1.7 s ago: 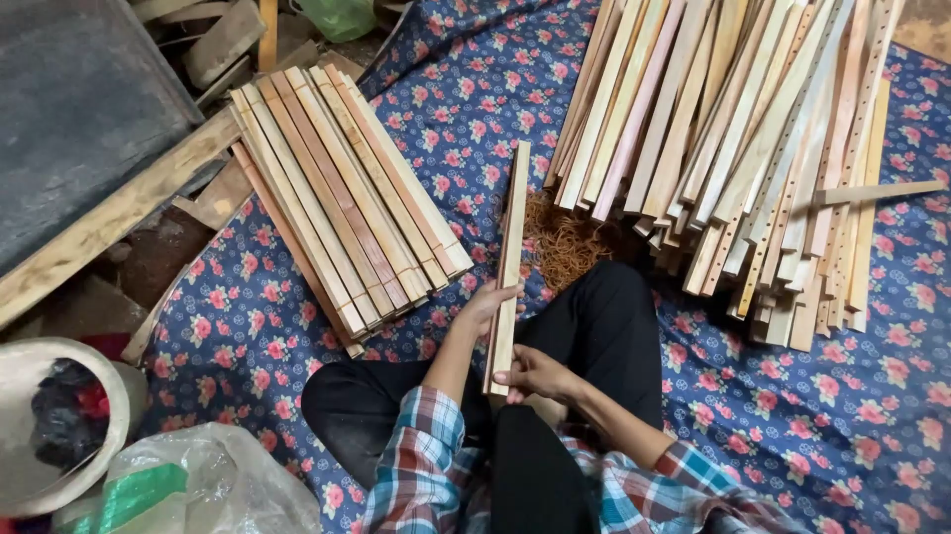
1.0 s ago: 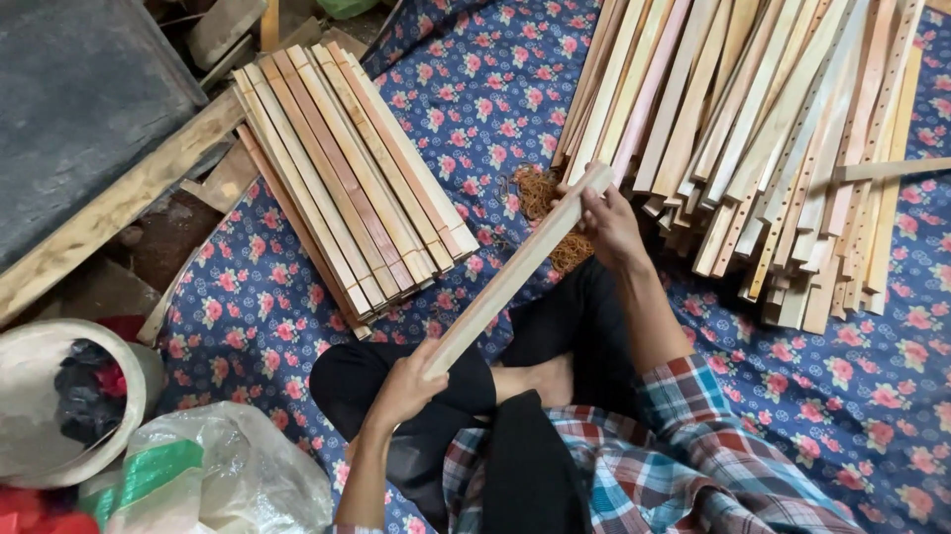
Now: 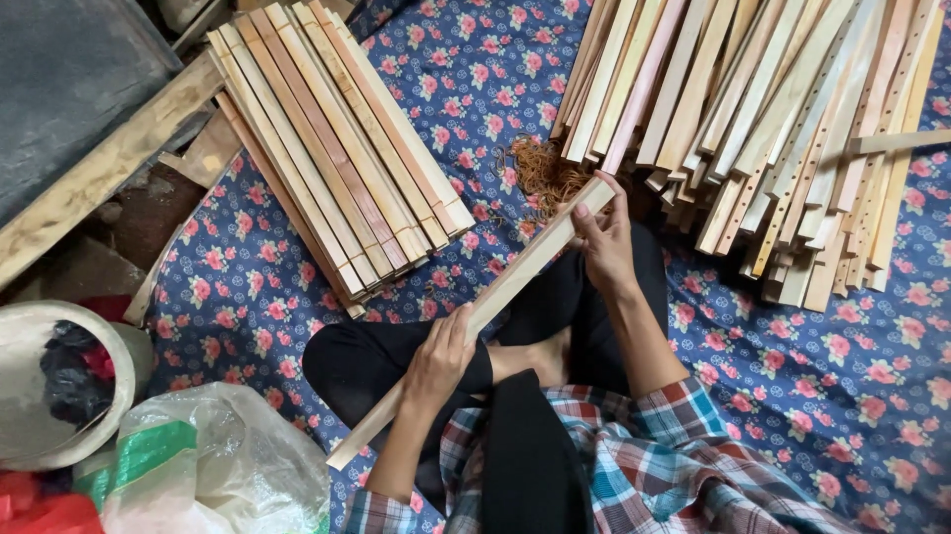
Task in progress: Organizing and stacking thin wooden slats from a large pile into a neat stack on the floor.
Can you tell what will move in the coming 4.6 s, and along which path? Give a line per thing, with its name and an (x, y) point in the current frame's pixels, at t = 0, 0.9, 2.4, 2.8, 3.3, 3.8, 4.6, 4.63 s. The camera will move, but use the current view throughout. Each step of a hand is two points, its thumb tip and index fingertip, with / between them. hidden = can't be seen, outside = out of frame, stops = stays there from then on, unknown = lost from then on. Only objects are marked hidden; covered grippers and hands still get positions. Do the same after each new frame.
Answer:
pink and pale wooden slat bundle: (473, 322) (457, 334) (434, 349) (428, 355) (426, 355) (415, 368) (408, 376) (406, 374)
brown rubber band: hidden hidden hidden (580, 209) (537, 271) (518, 263) (512, 271) (513, 272)
left hand: (470, 333)/(469, 306) (557, 252)/(546, 229) (532, 250)/(530, 249) (523, 253)/(524, 253) (521, 253)/(525, 254) (511, 269)/(509, 258) (493, 280)/(499, 258) (494, 283)/(501, 261)
right hand: (578, 202)/(601, 169) (561, 212)/(586, 194) (595, 188)/(611, 194) (579, 212)/(583, 210) (564, 251)/(548, 252) (521, 268)/(516, 243) (548, 273)/(533, 268) (548, 270)/(534, 267)

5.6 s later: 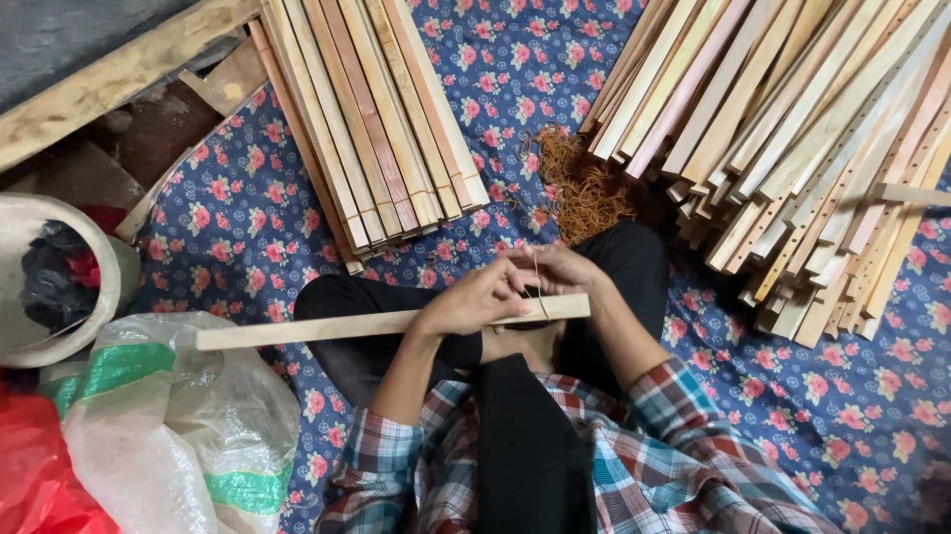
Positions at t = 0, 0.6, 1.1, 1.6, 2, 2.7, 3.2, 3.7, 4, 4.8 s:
pink and pale wooden slat bundle: (394, 322) (303, 299) (405, 153) (473, 155) (482, 167) (493, 171) (500, 174) (521, 204) (495, 264) (487, 281)
brown rubber band: (541, 294) (518, 315) (529, 299) (520, 304) (521, 311) hidden hidden hidden hidden hidden
left hand: (522, 310)/(522, 289) (494, 311)/(492, 287) (568, 238)/(557, 165) (505, 158)/(497, 166) (512, 164)/(504, 171) (522, 164)/(512, 172) (528, 174)/(517, 181) (492, 270)/(471, 235) (472, 305)/(458, 276) (557, 242)/(546, 212)
right hand: (528, 249)/(510, 252) (531, 335)/(515, 296) (503, 323)/(510, 314) (504, 296)/(502, 295) (502, 326)/(501, 318) (527, 300)/(501, 308) (515, 324)/(497, 307) (646, 162)/(639, 132) (627, 158)/(661, 124) (618, 172)/(648, 135)

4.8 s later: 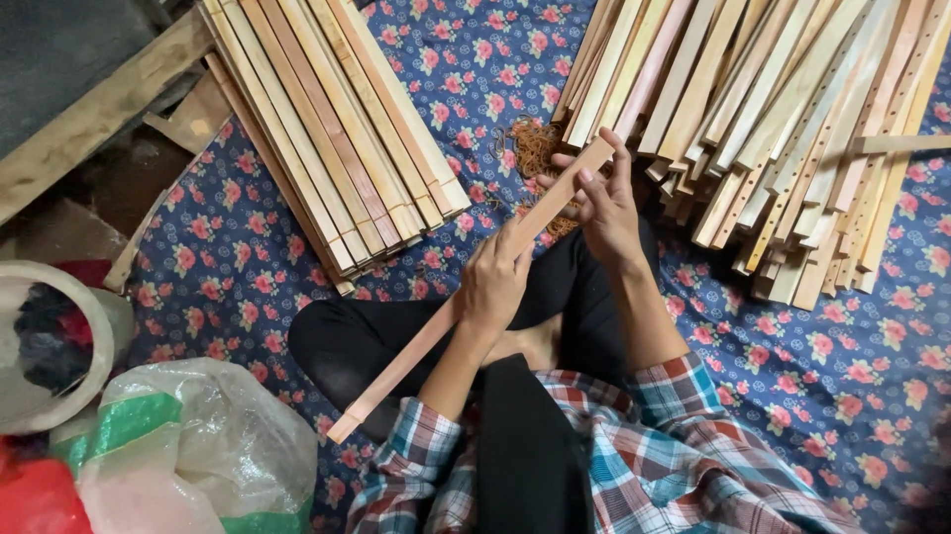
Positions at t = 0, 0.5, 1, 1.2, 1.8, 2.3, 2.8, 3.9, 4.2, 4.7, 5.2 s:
pink and pale wooden slat bundle: (468, 292) (462, 292) (460, 292) (459, 293) (458, 301) (452, 312) (455, 306) (341, 286) (282, 147) (477, 149) (488, 165)
brown rubber band: hidden hidden hidden (569, 190) (582, 210) (564, 201) (577, 217) (548, 273) (545, 297) hidden hidden
left hand: (532, 245)/(518, 216) (562, 193)/(558, 203) (556, 189)/(552, 196) (550, 188)/(547, 193) (559, 193)/(558, 204) (555, 206)/(553, 209) (559, 195)/(557, 185) (529, 274)/(528, 286) (531, 306)/(522, 280) (530, 236)/(502, 194) (529, 240)/(504, 203)
right hand: (583, 169)/(609, 128) (597, 152)/(584, 131) (569, 181)/(575, 178) (569, 191)/(576, 191) (591, 198)/(595, 173) (577, 203)/(575, 201) (605, 244)/(612, 197) (548, 291)/(550, 256) (532, 325)/(539, 322) (524, 310)/(514, 308) (518, 311)/(505, 322)

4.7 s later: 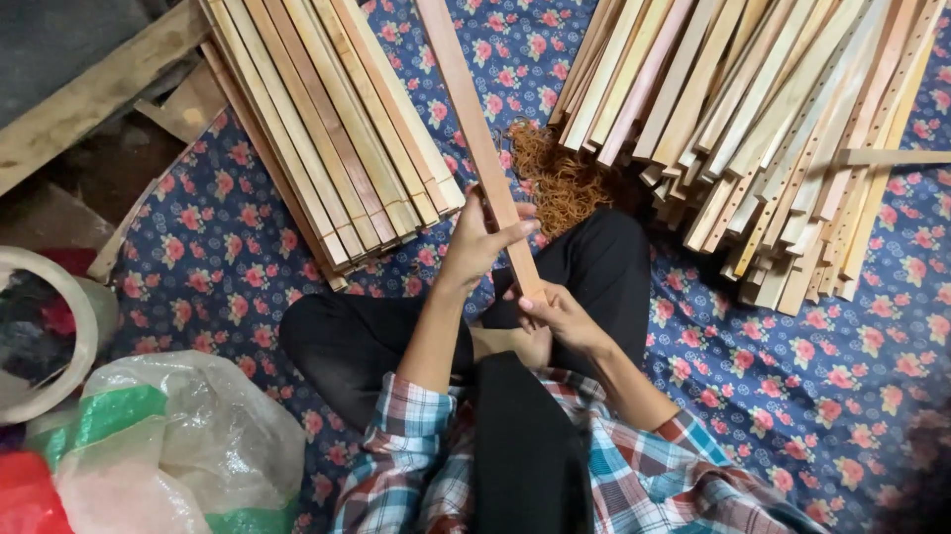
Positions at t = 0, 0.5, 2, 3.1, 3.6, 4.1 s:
pink and pale wooden slat bundle: (478, 141) (489, 157) (480, 165) (382, 101) (402, 73) (415, 86)
pale yellow wooden slat bundle: (611, 52) (611, 52) (611, 52) (611, 52) (611, 52) (631, 38)
left hand: (529, 227)/(502, 186) (528, 232)/(504, 195) (520, 259)/(502, 222) (409, 165)/(380, 127) (487, 179)/(458, 153) (545, 216)/(537, 215)
right hand: (521, 301)/(511, 300) (515, 302)/(502, 313) (501, 307)/(501, 278) (428, 197)/(414, 187) (527, 178)/(525, 181) (572, 166)/(566, 174)

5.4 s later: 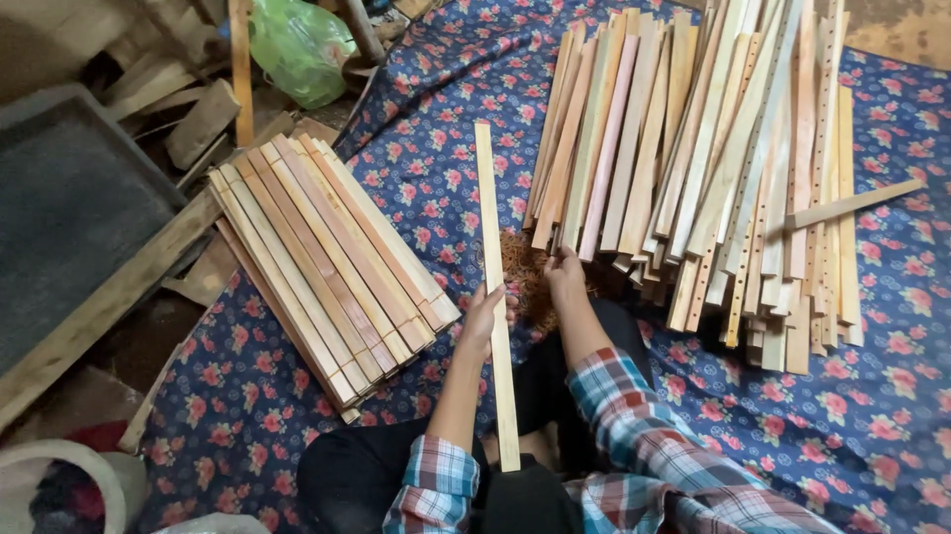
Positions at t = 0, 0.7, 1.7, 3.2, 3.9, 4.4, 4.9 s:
pale yellow wooden slat bundle: (495, 294) (537, 295) (450, 396) (436, 427) (426, 426) (425, 425) (417, 430)
left hand: (502, 286)/(501, 277) (523, 261)/(543, 267) (447, 426)/(450, 393) (521, 349)/(509, 320) (530, 308)/(528, 316) (530, 306)/(524, 319) (514, 310)/(516, 312)
right hand: (564, 242)/(566, 251) (534, 434)/(530, 421) (560, 258)/(589, 228) (568, 275)/(566, 263) (548, 277)/(549, 263) (521, 315)/(528, 312) (537, 309)/(537, 305)

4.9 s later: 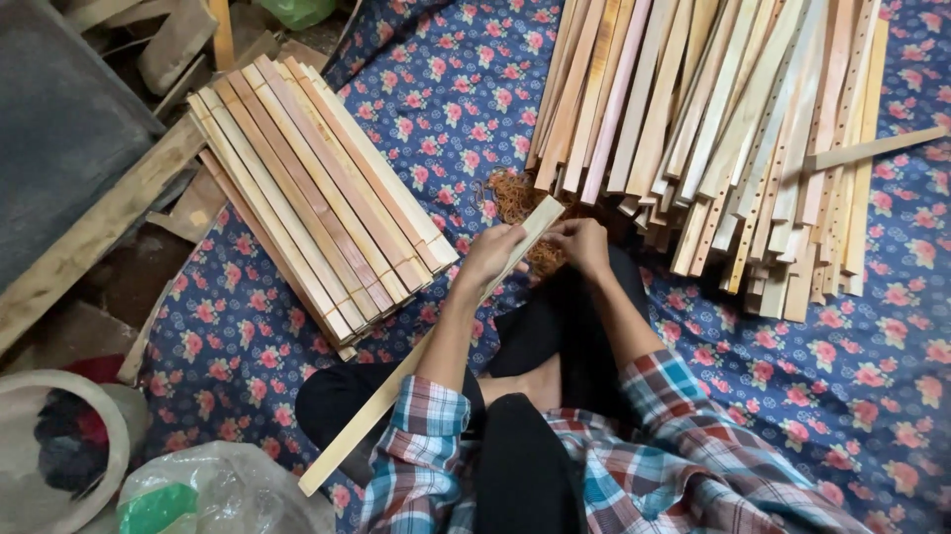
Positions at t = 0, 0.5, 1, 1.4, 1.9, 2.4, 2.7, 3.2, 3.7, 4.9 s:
pale yellow wooden slat bundle: (428, 346) (426, 346) (433, 356) (433, 363) (420, 356) (377, 374) (343, 321) (331, 184) (435, 197) (455, 202)
brown rubber band: (550, 236) (552, 250) (573, 242) (541, 252) (547, 273) (532, 279) (532, 326) (515, 331) hidden hidden
left hand: (528, 235)/(528, 240) (525, 234)/(526, 242) (529, 240)/(531, 246) (535, 254)/(533, 250) (509, 231)/(506, 223) (527, 285)/(528, 271) (522, 330)/(513, 303) (517, 292)/(510, 238) (461, 214)/(465, 217) (479, 217)/(478, 218)
right hand: (549, 240)/(549, 236) (548, 247)/(549, 249) (574, 234)/(577, 206) (545, 253)/(540, 233) (616, 282)/(609, 263) (554, 274)/(563, 234) (545, 291)/(542, 292) (519, 352)/(506, 343) (491, 355)/(487, 352) (488, 357)/(480, 347)

